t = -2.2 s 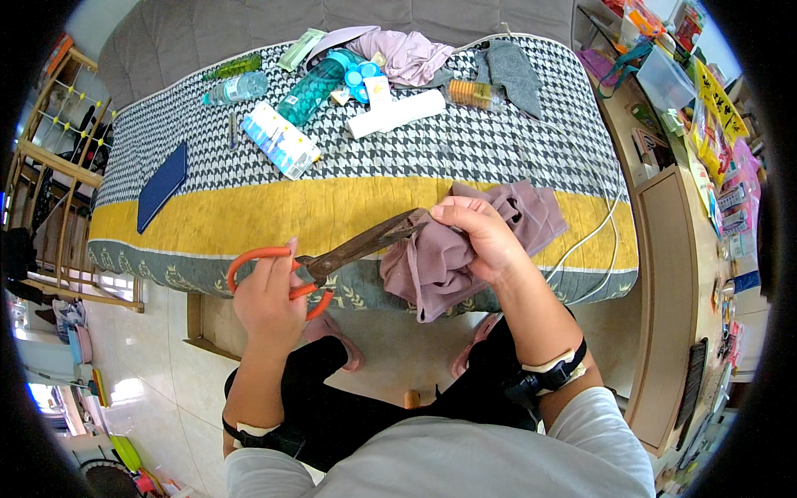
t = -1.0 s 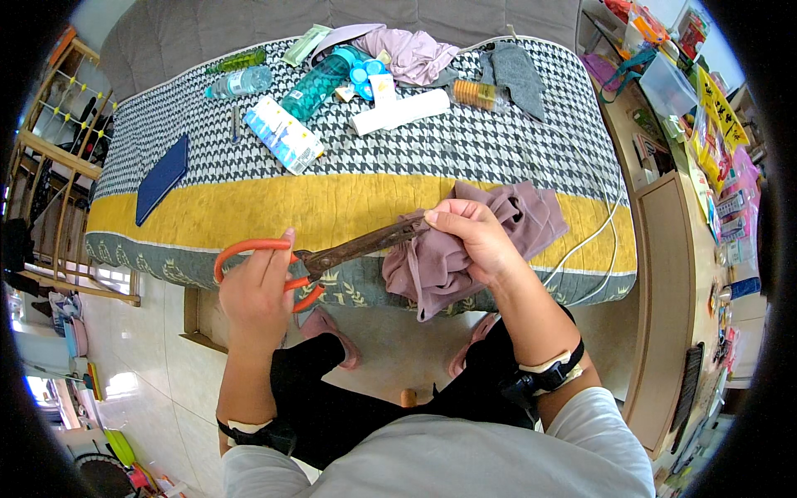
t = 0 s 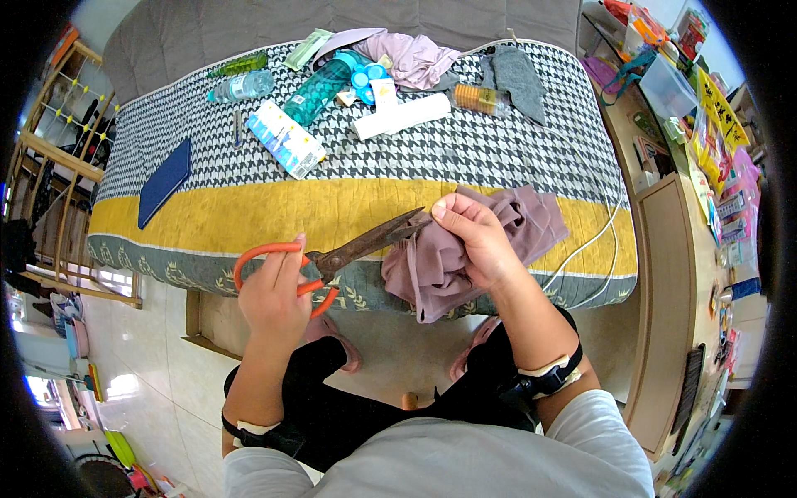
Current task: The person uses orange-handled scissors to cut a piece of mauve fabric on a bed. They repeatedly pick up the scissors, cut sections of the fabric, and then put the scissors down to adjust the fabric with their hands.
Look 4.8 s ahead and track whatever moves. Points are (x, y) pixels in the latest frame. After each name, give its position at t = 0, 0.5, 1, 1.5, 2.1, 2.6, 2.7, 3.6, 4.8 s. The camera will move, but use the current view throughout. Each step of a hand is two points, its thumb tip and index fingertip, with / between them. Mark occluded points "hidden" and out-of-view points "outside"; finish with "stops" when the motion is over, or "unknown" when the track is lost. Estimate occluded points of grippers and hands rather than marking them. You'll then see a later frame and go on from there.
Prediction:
orange-handled scissors: (327, 264) (329, 265) (329, 267) (327, 267) (337, 268) (350, 262) stops
left hand: (290, 276)/(300, 238) (292, 277)/(304, 240) (296, 274)/(305, 240) (293, 271)/(298, 240) (312, 275)/(313, 245) (332, 277)/(330, 246) (333, 277)/(330, 246) (326, 270)/(322, 238) (329, 275)/(336, 245)
right hand: (437, 211)/(436, 216) (433, 235)/(431, 218) (434, 238)/(428, 223) (431, 241)/(428, 230) (428, 235)/(425, 225) (435, 219)/(433, 213) (435, 218)/(433, 213) (433, 218)/(434, 218) (434, 220)/(431, 207)

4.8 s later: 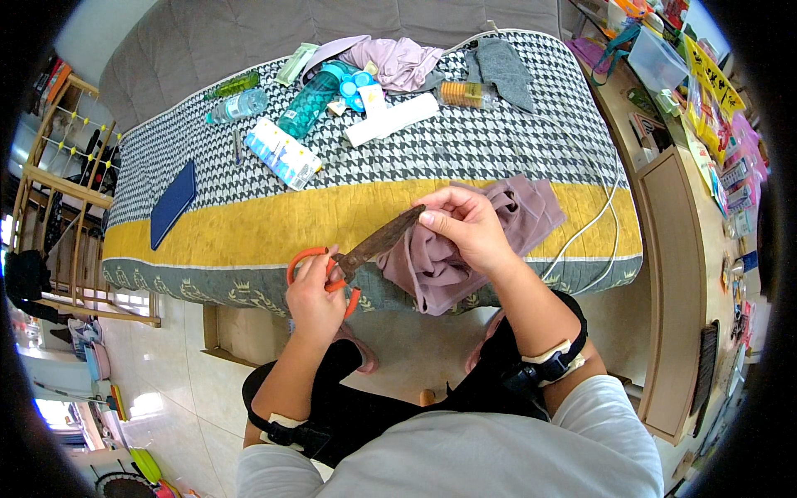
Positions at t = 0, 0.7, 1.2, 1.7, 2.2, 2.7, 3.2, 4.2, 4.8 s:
orange-handled scissors: (349, 263) (351, 260) (353, 262) (357, 264) (346, 260) (332, 261) (333, 254) (329, 258) (337, 254)
left hand: (331, 278)/(335, 249) (333, 275)/(334, 248) (339, 279)/(340, 256) (343, 278)/(344, 261) (329, 277)/(328, 250) (300, 263)/(305, 243) (303, 267)/(308, 241) (295, 267)/(300, 243) (309, 267)/(312, 233)
right hand: (422, 217)/(418, 205) (424, 210)/(424, 208) (421, 220)/(412, 204) (422, 218)/(424, 213) (427, 211)/(434, 210) (431, 235)/(440, 234) (435, 210)/(435, 206) (434, 217)/(434, 217) (429, 217)/(421, 199)

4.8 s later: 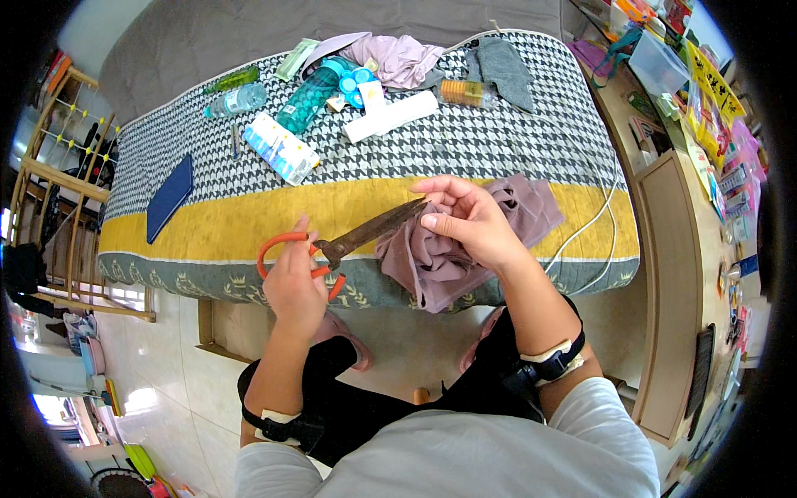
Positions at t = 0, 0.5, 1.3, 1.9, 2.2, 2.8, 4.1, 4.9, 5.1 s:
orange-handled scissors: (334, 250) (349, 260) (349, 259) (298, 221) stops
left hand: (304, 263)/(309, 228) (326, 273)/(336, 240) (329, 275)/(332, 238) (292, 235)/(281, 224) (391, 232)/(397, 234) (398, 219)/(399, 222) (417, 228)/(400, 221) (396, 219)/(389, 218) (398, 223)/(392, 220)
right hand: (427, 214)/(419, 196) (426, 225)/(418, 211) (422, 228)/(414, 208) (423, 237)/(431, 203) (416, 250)/(426, 217) (412, 251)/(418, 239) (417, 234)/(420, 213) (418, 230)/(415, 219) (415, 227)/(416, 223)

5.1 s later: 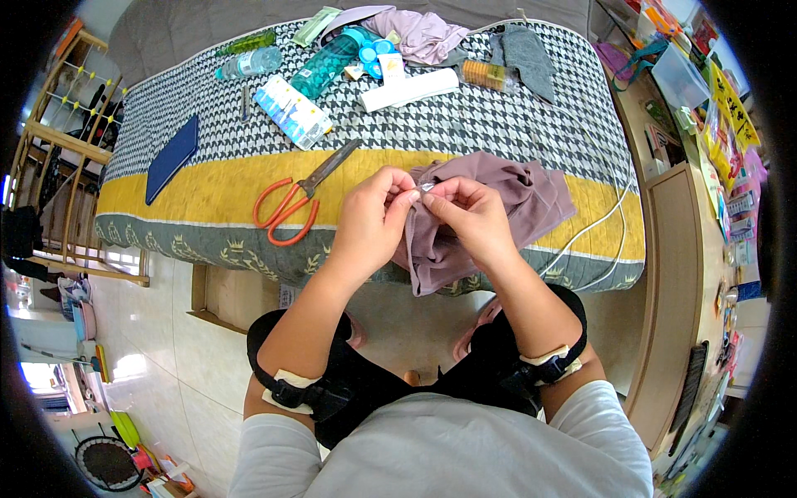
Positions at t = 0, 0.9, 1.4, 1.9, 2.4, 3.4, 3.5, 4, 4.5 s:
mauve fabric garment: (481, 217) (455, 222) (468, 218) (469, 216) (467, 216) (477, 215) stops
left hand: (412, 195)/(406, 191) (554, 470)/(591, 488) outside outside outside (401, 192)/(399, 191) (402, 194)/(402, 194) (406, 196)/(400, 190) (407, 209)/(401, 209)

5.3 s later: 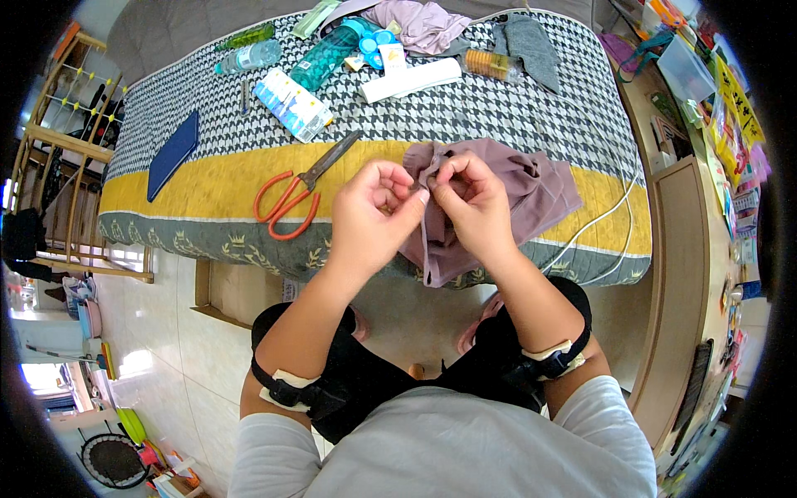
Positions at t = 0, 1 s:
right hand: (433, 184)/(439, 180) (434, 187)/(442, 158)

